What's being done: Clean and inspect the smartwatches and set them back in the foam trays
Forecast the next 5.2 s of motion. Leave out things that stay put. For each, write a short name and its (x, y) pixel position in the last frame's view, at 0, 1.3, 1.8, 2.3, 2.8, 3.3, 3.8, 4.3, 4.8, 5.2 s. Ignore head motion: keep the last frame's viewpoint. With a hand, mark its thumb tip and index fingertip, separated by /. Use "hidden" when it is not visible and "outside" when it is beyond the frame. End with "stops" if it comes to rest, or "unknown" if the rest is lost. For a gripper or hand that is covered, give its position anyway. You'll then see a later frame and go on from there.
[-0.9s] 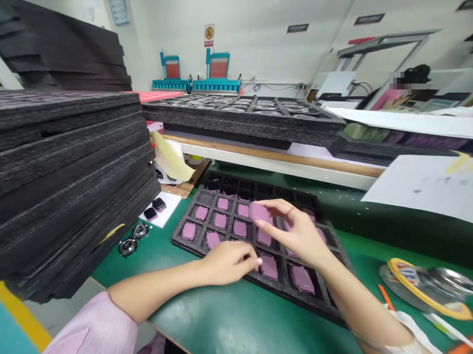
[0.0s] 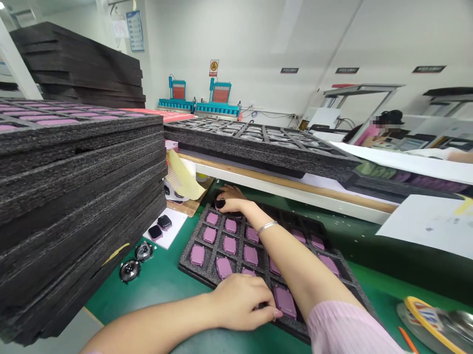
stack of purple smartwatches: (221, 204) (272, 223) (305, 263) (352, 308) (346, 309) (347, 313) (338, 313) (332, 315) (339, 335) (342, 318)
left hand: (281, 318)/(270, 313) (277, 310)/(271, 314) (266, 242)/(281, 258) (329, 262)/(341, 275) (327, 266)/(328, 273) (330, 265)/(327, 277) (372, 320)/(342, 308) outside/(365, 309) outside/(382, 323) outside/(336, 255)
right hand: (218, 203)/(218, 198) (263, 213)/(263, 208) (280, 257)/(284, 230) (313, 310)/(346, 252) (306, 314)/(354, 244) (305, 317)/(358, 241) (301, 312)/(347, 242) (306, 346)/(362, 262) (409, 318)/(301, 240) (302, 327)/(341, 236)

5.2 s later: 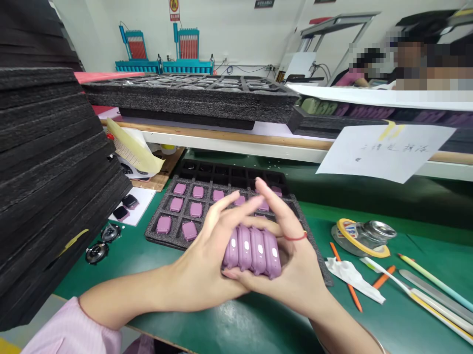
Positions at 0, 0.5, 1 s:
left hand: (265, 290)/(254, 200) (264, 261)/(264, 236) (262, 254)/(262, 235)
right hand: (224, 267)/(258, 181) (229, 255)/(268, 184) (230, 253)/(262, 187)

